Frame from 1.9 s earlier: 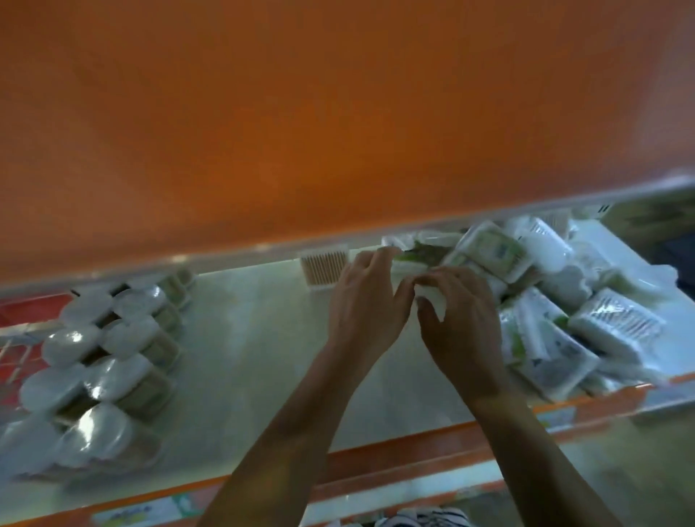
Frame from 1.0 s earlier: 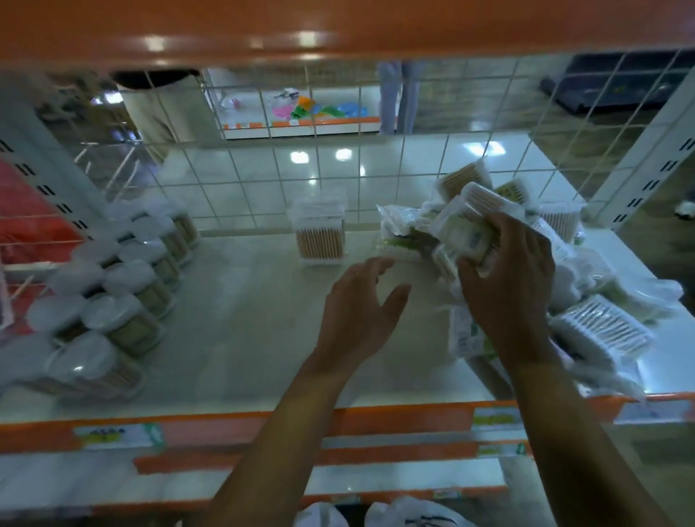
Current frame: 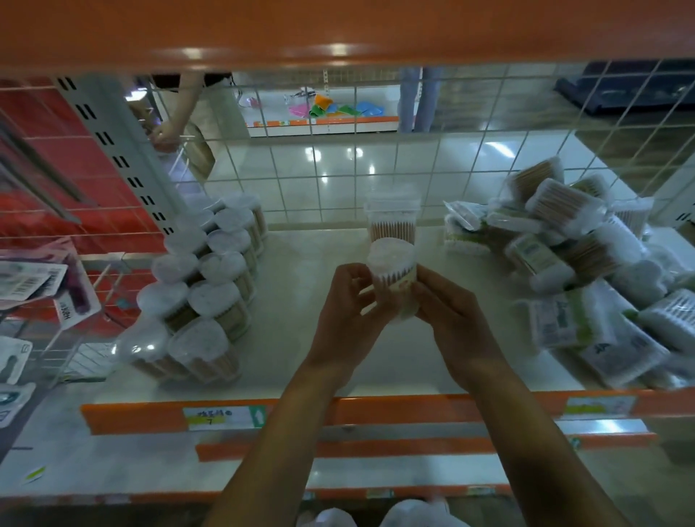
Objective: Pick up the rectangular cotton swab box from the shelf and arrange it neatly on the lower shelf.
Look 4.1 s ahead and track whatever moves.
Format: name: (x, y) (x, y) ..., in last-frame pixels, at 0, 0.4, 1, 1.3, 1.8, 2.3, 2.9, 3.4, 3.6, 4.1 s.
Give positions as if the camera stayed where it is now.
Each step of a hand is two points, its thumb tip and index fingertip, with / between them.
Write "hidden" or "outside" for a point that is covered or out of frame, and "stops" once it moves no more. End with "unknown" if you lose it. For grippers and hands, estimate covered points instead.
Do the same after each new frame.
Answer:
heart-shaped cotton swab tub: (393, 277) (351, 284) (310, 273) (305, 276) (289, 241) (278, 223) (279, 212) stops
left hand: (410, 294)/(382, 275) (369, 305)/(344, 290) (322, 312)/(305, 291) (310, 292)/(301, 285) (307, 292)/(283, 266) (307, 296)/(291, 272) (317, 305)/(312, 280) (317, 304)/(313, 282) (321, 318)/(313, 293) (330, 308)/(328, 283)
right hand: (413, 285)/(394, 268) (357, 284)/(364, 253) (302, 273)/(306, 231) (305, 293)/(282, 237) (276, 248)/(296, 211) (269, 234)/(279, 203) (261, 219)/(289, 192) (264, 226)/(302, 200) (282, 241)/(308, 219) (373, 283)/(378, 266)

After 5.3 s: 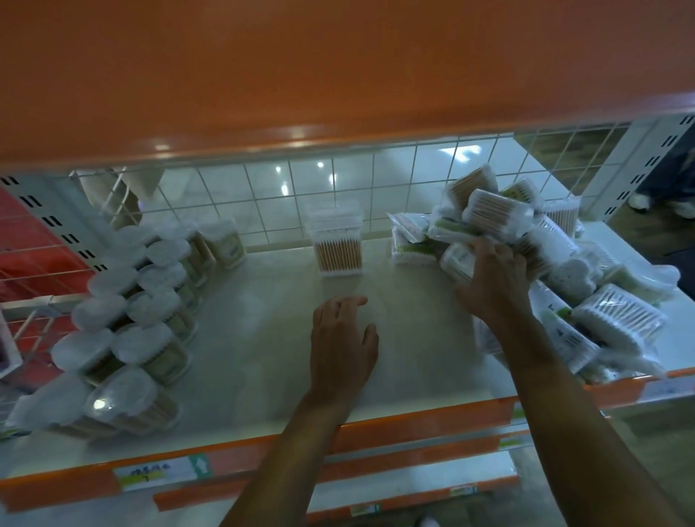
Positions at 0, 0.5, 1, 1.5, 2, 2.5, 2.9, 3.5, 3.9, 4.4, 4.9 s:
heart-shaped cotton swab tub: (465, 264) (402, 273) (368, 292) (349, 308) (281, 301) (251, 274) (218, 267) (214, 255) stops
left hand: (367, 327)/(363, 299) (375, 327)/(363, 282) (368, 328)/(348, 267) (356, 323)/(323, 271) (303, 308)/(271, 278) (277, 342)/(231, 304) (284, 365)/(264, 345) (273, 353)/(266, 344) (277, 357)/(268, 345) (278, 363)/(268, 349) (340, 348)/(335, 325)
right hand: (463, 283)/(474, 247) (400, 292)/(404, 257) (380, 268)/(372, 270) (348, 261)/(348, 303) (281, 316)/(266, 262) (237, 281)/(246, 240) (199, 275)/(218, 239) (192, 265)/(220, 231) (193, 271)/(225, 233) (259, 301)/(276, 269) (348, 320)/(352, 287)

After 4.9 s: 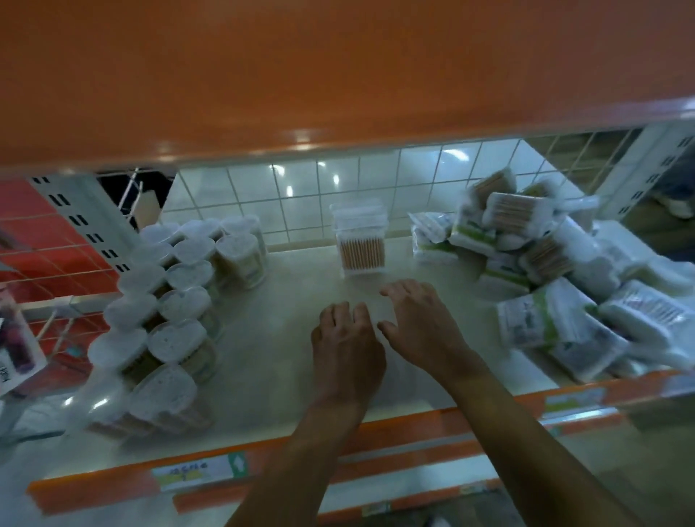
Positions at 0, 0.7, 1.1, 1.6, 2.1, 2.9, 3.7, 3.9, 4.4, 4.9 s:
rectangular cotton swab pack: (541, 316) (530, 311) (483, 304) (437, 286) (442, 285) (386, 260) (363, 257) (366, 256) (369, 254) (371, 254)
left hand: (368, 346)/(362, 323) (455, 354)/(447, 318) (459, 341)/(445, 297) (455, 318)/(429, 280) (426, 317)/(419, 269) (385, 280)/(376, 268) (361, 274)/(342, 251) (360, 273)/(346, 246) (362, 273)/(351, 250) (381, 295)/(344, 259)
right hand: (378, 318)/(380, 285) (513, 318)/(501, 302) (469, 317)/(465, 289) (430, 261)/(425, 266) (455, 257)/(440, 267) (401, 287)/(397, 268) (374, 272)/(390, 252) (373, 271)/(384, 253) (377, 270)/(385, 253) (395, 274)/(410, 247)

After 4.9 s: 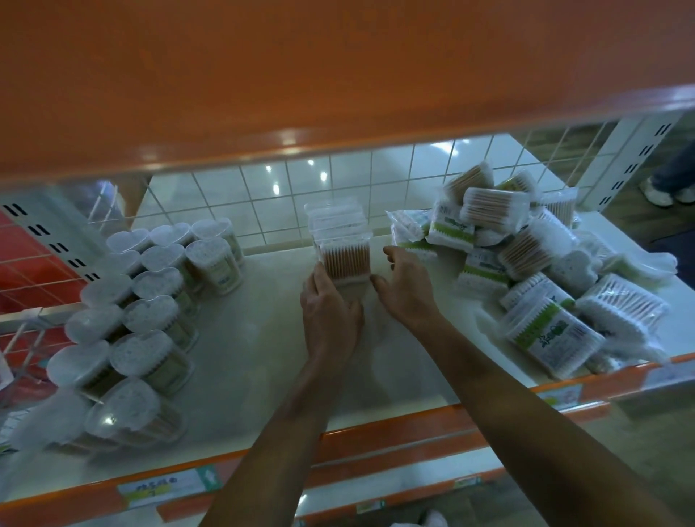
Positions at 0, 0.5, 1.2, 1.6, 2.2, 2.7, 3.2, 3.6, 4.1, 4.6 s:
heart-shaped cotton swab tub: (495, 210) (489, 208) (469, 218) (411, 255) (371, 282) (365, 299) (315, 294) (280, 299) (230, 293) (207, 287)
left hand: (358, 296)/(319, 260) (369, 311)/(334, 276) (374, 315)/(362, 282) (388, 285)/(374, 267) (360, 295)/(336, 266) (363, 317)/(340, 273) (331, 302)/(316, 305) (299, 335)/(259, 297) (268, 352)/(257, 332) (266, 357)/(258, 345)
right hand: (372, 274)/(387, 246) (473, 217)/(483, 190) (477, 238)/(487, 198) (406, 279)/(420, 235) (377, 296)/(373, 267) (380, 268)/(362, 285) (327, 285)/(319, 260) (273, 287)/(281, 262) (217, 303)/(233, 269) (195, 299)/(216, 263)

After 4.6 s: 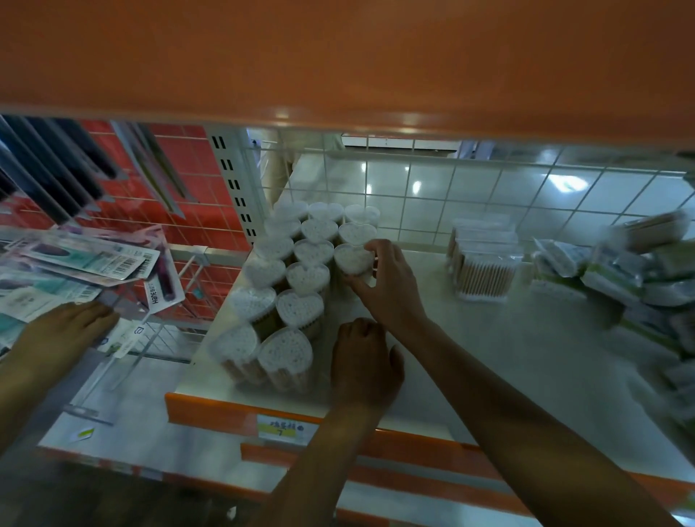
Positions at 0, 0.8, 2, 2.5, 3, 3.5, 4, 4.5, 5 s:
rectangular cotton swab pack: outside outside outside outside outside (625, 346) (559, 318) (491, 294) (490, 287)
left hand: (390, 347)/(383, 333) (389, 351)/(383, 333) (539, 360)/(535, 325) (626, 415)/(624, 362) (627, 413)/(626, 367) (621, 364)/(599, 331) (543, 340)/(538, 311) (481, 308)/(469, 289) (472, 306)/(462, 280)
right hand: (343, 274)/(366, 247) (343, 279)/(366, 240) (561, 356)/(560, 324) (692, 428)/outside (660, 408)/outside (647, 354)/(631, 311) (592, 320)/(569, 306) (491, 313)/(501, 288) (490, 310)/(499, 288)

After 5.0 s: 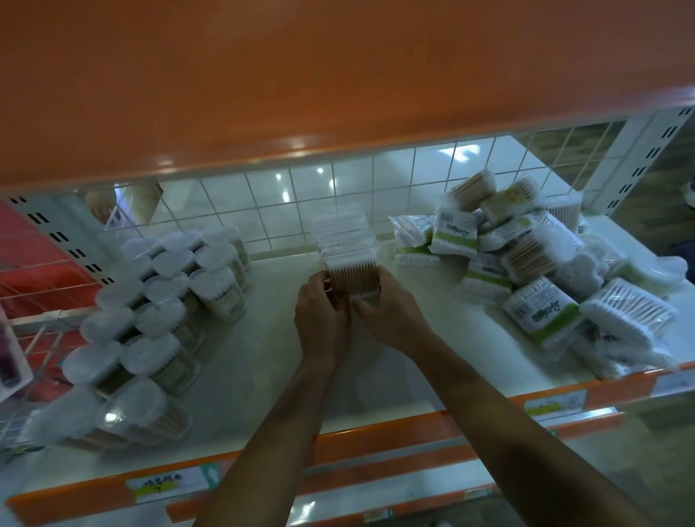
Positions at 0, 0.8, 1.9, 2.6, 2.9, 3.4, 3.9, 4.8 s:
heart-shaped cotton swab tub: (540, 249) (540, 249) (539, 241) (443, 274) (402, 291) (325, 311) (282, 320) (224, 322)
left hand: (343, 295)/(330, 274) (359, 300)/(345, 281) (451, 314)/(450, 293) (456, 320)/(429, 273) (423, 316)/(396, 280) (346, 338)/(322, 303) (294, 340)/(273, 317) (271, 365)/(213, 329)
right hand: (355, 296)/(362, 272) (390, 291)/(407, 256) (531, 249)/(545, 226) (431, 270)/(454, 243) (398, 281)/(409, 258) (335, 299)/(332, 281) (281, 314)/(286, 297) (215, 332)/(225, 316)

